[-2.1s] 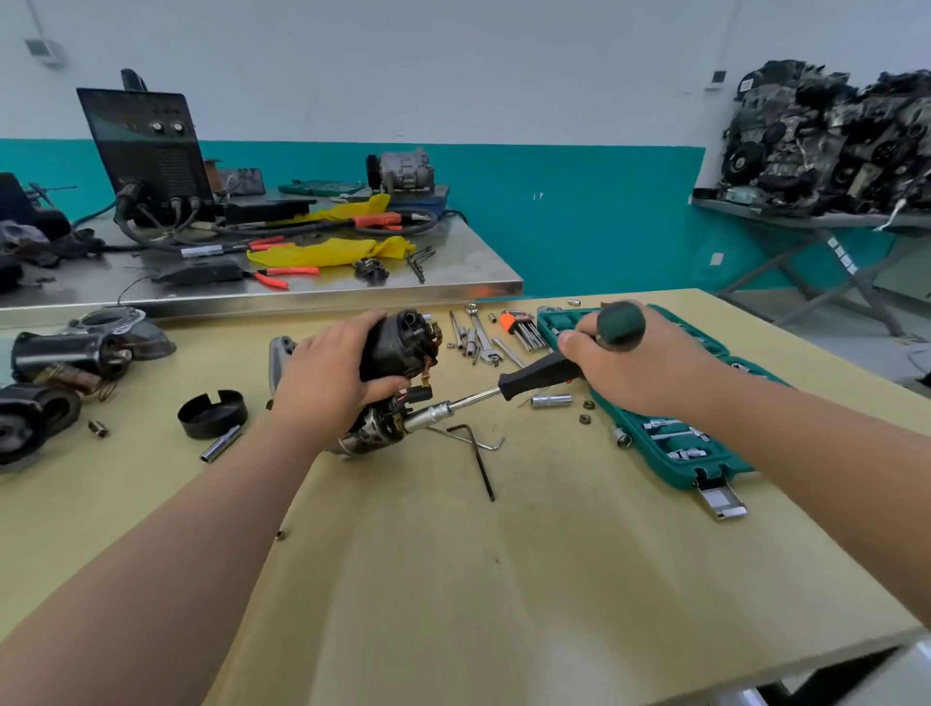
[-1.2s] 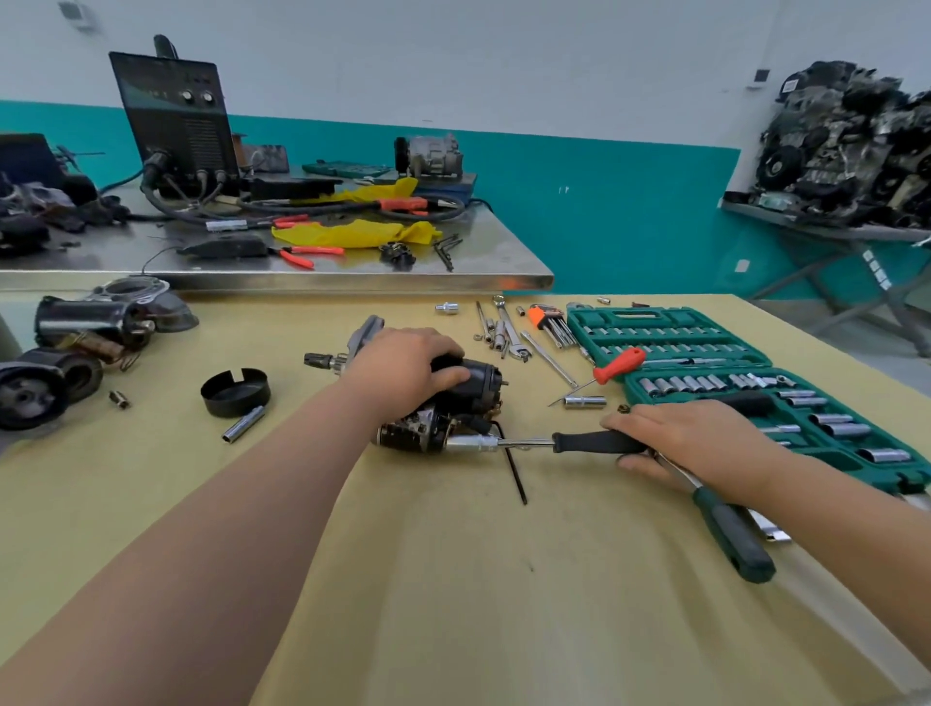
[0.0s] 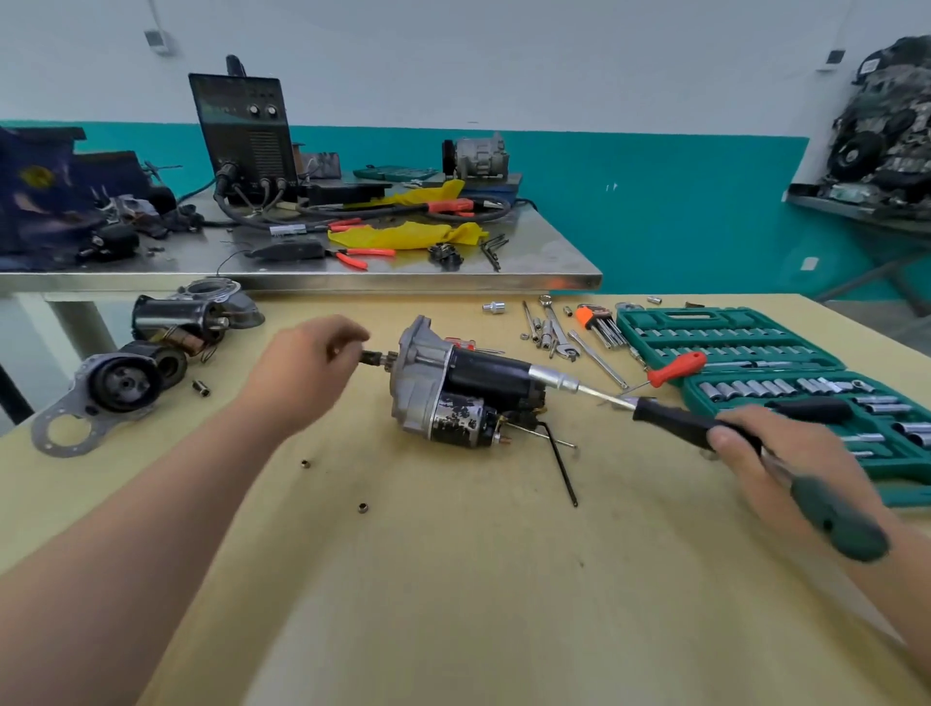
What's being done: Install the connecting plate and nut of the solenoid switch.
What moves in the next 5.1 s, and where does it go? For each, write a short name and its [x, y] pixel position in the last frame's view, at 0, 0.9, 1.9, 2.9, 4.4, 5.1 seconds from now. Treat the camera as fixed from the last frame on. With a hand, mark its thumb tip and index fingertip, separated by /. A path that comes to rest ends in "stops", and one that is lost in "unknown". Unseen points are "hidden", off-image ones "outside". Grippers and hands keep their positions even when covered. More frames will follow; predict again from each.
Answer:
black and silver starter motor: [463, 390] [463, 390] [478, 385] [406, 447] [377, 468] [372, 403]
ratchet wrench with socket extension: [720, 435] [614, 420] [631, 419] stops
black round end cover: [301, 383] [301, 383] [301, 383] [301, 383] [482, 393] [496, 359]
left hand: [355, 343]/[370, 335] [367, 474]/[357, 481] [513, 373]/[522, 357] [488, 444]/[470, 391] [456, 400]/[460, 410] [434, 390]/[395, 327]
right hand: [715, 418]/[705, 437] [595, 389]/[574, 353] [503, 401]/[504, 411] [556, 410]/[528, 407] [520, 375]/[513, 391] [517, 359]/[518, 370]

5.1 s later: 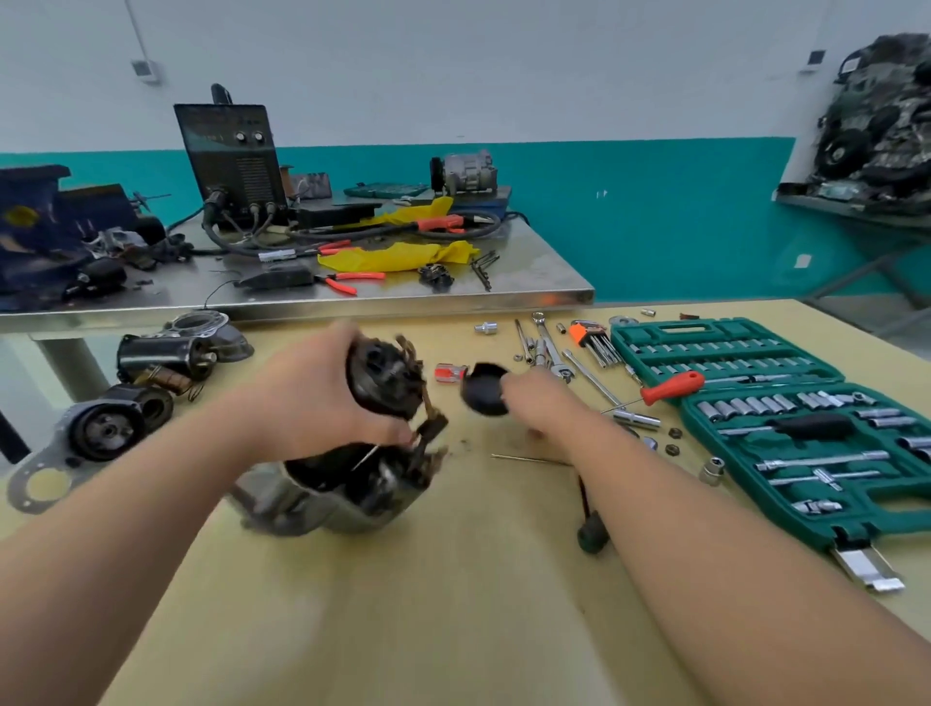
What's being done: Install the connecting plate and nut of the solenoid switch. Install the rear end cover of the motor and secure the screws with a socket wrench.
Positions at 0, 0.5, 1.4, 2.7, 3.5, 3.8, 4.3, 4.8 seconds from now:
black and silver starter motor: [356, 451] [395, 445] [391, 437] [389, 395] [397, 410] [383, 402] [419, 403] [398, 436]
black round end cover: [487, 389] [536, 405] [485, 488] [433, 349] [479, 453] [444, 542] [524, 429] [474, 390]
left hand: [420, 436]/[379, 368] [478, 452]/[422, 356] [466, 437]/[428, 357] [474, 423]/[404, 326] [480, 451]/[408, 360] [441, 422]/[421, 367] [485, 436]/[427, 358] [429, 335]/[372, 325]
right hand: [510, 386]/[511, 399] [535, 420]/[535, 425] [497, 454]/[513, 484] [473, 336]/[497, 304] [436, 350]/[452, 387] [395, 427]/[423, 413] [541, 310]/[518, 353] [494, 348]/[469, 363]

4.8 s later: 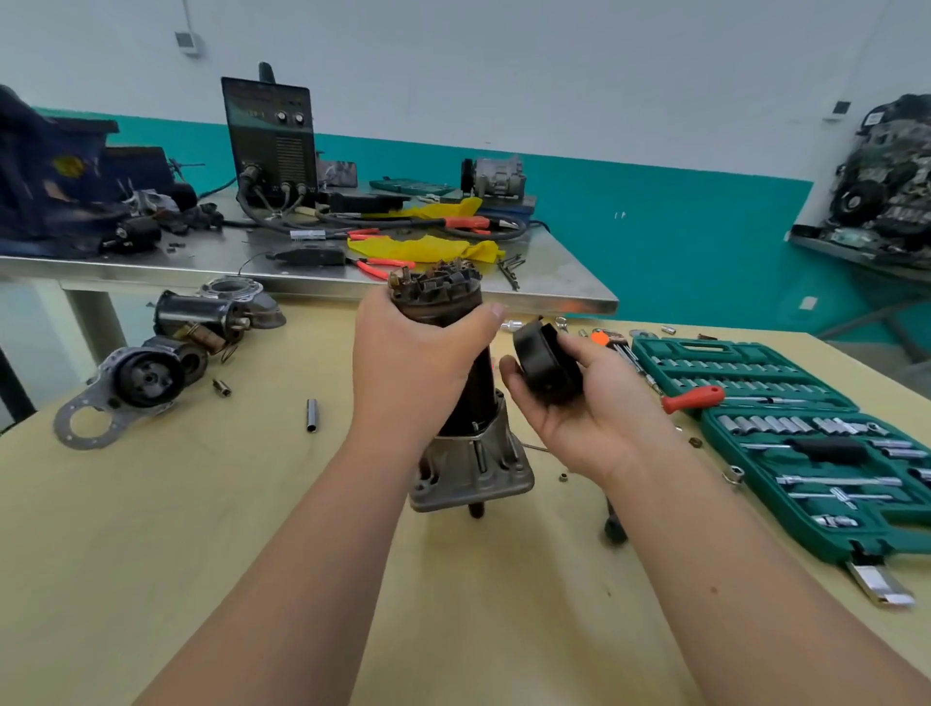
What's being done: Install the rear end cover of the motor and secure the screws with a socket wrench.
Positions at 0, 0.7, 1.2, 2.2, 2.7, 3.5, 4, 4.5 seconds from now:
black and silver starter motor: [460, 400] [572, 395] [556, 401] [508, 430] [497, 435] [511, 474] [501, 479] [476, 490]
black round end cover: [547, 361] [627, 303] [619, 290] [622, 285] [624, 338] [634, 369] [598, 364] [492, 311]
left hand: [498, 309]/[443, 294] [630, 400]/[566, 288] [626, 427]/[567, 305] [488, 382]/[512, 351] [483, 345]/[532, 333] [548, 406]/[520, 335] [528, 410]/[494, 351] [505, 387]/[480, 367]
right hand: [547, 333]/[521, 345] [642, 286]/[589, 281] [659, 273]/[594, 258] [651, 249]/[615, 242] [638, 326]/[617, 282] [661, 368]/[586, 296] [600, 345]/[567, 316] [475, 244]/[423, 260]

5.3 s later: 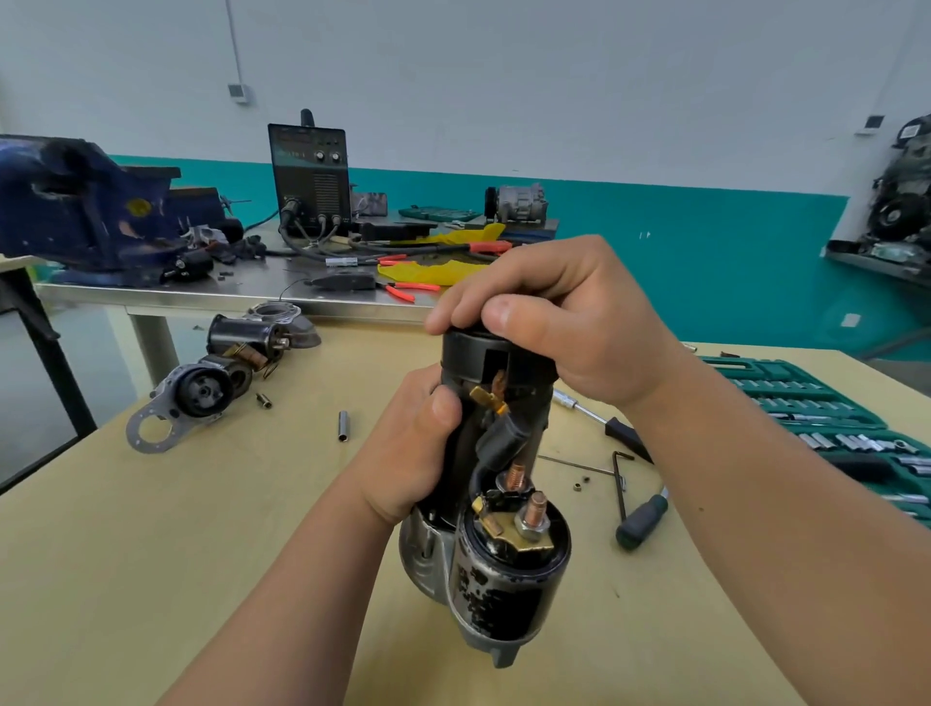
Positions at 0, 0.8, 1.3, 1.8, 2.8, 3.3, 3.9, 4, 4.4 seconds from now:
black and silver starter motor: [483, 495] [487, 488] [489, 484] [484, 487] [443, 433] [444, 432] [445, 435] [442, 434] [437, 437]
black round end cover: [498, 354] [496, 352] [497, 350] [486, 349] [446, 314] [453, 312] [454, 315] [450, 317] [446, 317]
small metal nut: [586, 479] [586, 479] [586, 479] [586, 479] [586, 479] [569, 437] [539, 365] [535, 358] [515, 336]
right hand: [479, 306]/[446, 327] [464, 311]/[415, 341] [468, 311]/[428, 320] [467, 286]/[428, 249] [548, 344]/[534, 367] [581, 474]/[576, 479] [534, 372]/[528, 350] [528, 367]/[524, 345] [505, 355]/[502, 323]

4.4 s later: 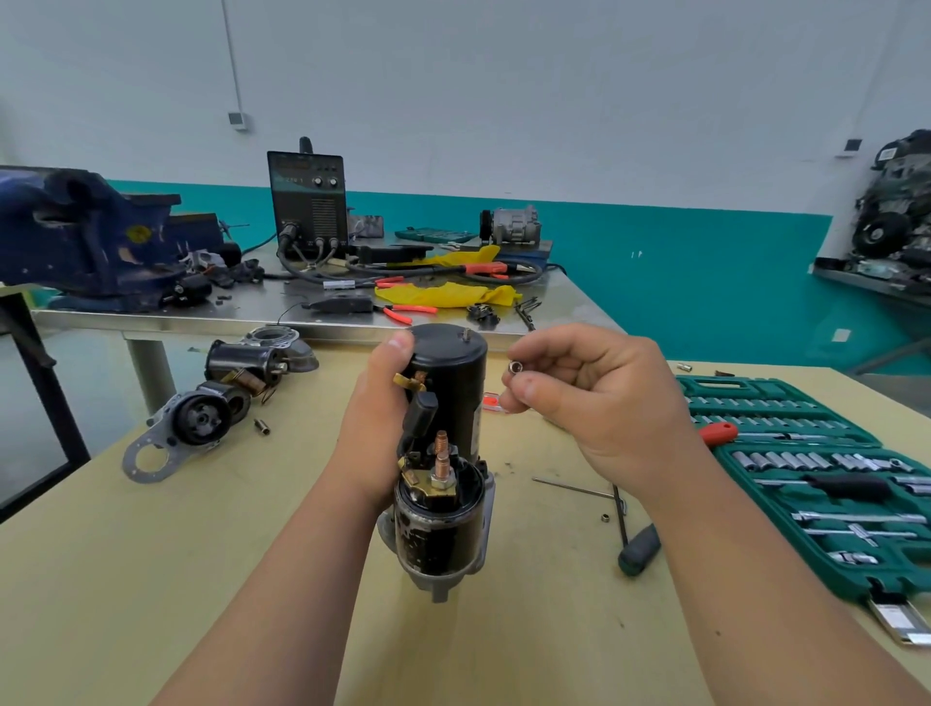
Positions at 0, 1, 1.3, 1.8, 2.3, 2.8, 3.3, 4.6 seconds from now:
black and silver starter motor: [439, 466] [455, 477] [454, 476] [448, 474] [448, 475] [457, 478] [461, 478] [437, 466]
black round end cover: [447, 346] [476, 357] [473, 357] [466, 356] [465, 356] [476, 360] [481, 364] [451, 354]
small metal nut: [515, 367] [499, 326] [516, 320] [560, 316] [531, 316] [496, 348] [504, 352] [472, 339]
left hand: [416, 338]/[467, 360] [433, 342]/[449, 375] [436, 340]/[455, 374] [428, 343]/[485, 362] [425, 347]/[483, 364] [443, 336]/[452, 377] [439, 349]/[456, 379] [409, 344]/[429, 365]
right hand: [505, 384]/[503, 356] [497, 315]/[478, 339] [516, 322]/[502, 343] [568, 321]/[543, 331] [522, 322]/[520, 335] [499, 332]/[490, 343] [501, 346]/[495, 343] [471, 335]/[467, 334]

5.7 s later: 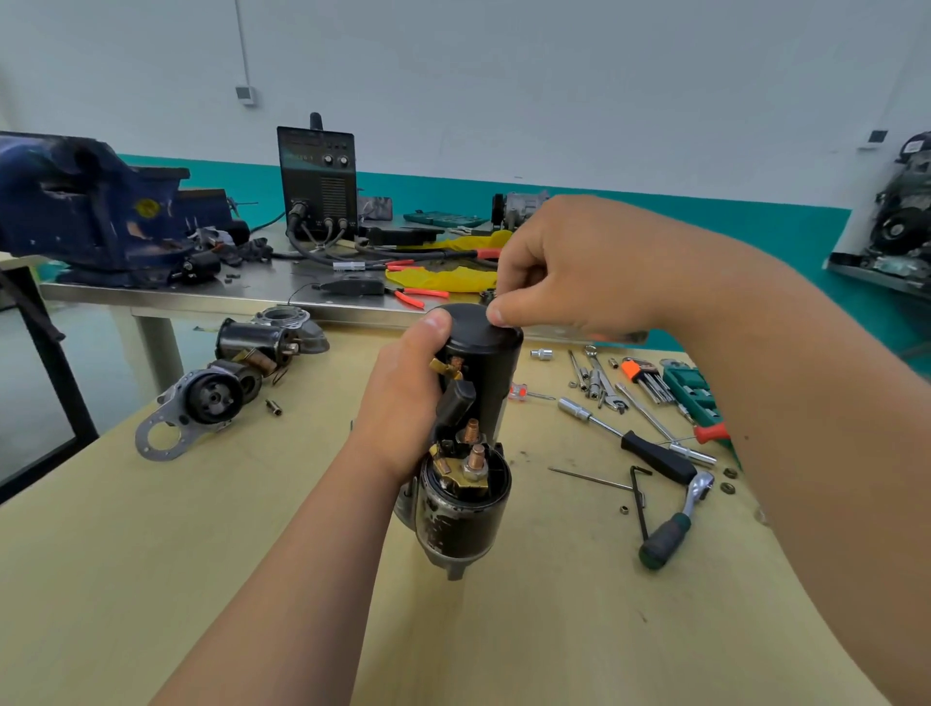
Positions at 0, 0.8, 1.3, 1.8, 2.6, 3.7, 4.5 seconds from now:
black and silver starter motor: [463, 444] [465, 438] [474, 440] [453, 431] [448, 431] [469, 426] [512, 434]
black round end cover: [479, 330] [483, 327] [495, 326] [467, 317] [457, 315] [490, 318] [540, 331]
small metal nut: [624, 509] [624, 509] [624, 509] [624, 509] hidden [458, 297] hidden
black hex key: [639, 502] [639, 502] [639, 502] [639, 502] [643, 528] [651, 514] [651, 514]
left hand: [439, 318]/[454, 344] [448, 308]/[477, 338] [460, 308]/[475, 340] [443, 293]/[480, 327] [429, 300]/[477, 334] [452, 268]/[482, 309] [514, 265]/[527, 338]
right hand: [478, 306]/[505, 322] [462, 279]/[528, 312] [491, 297]/[548, 322] [564, 384]/[596, 409] [617, 495]/[611, 499] [457, 289]/[442, 300] [474, 282]/[502, 301]

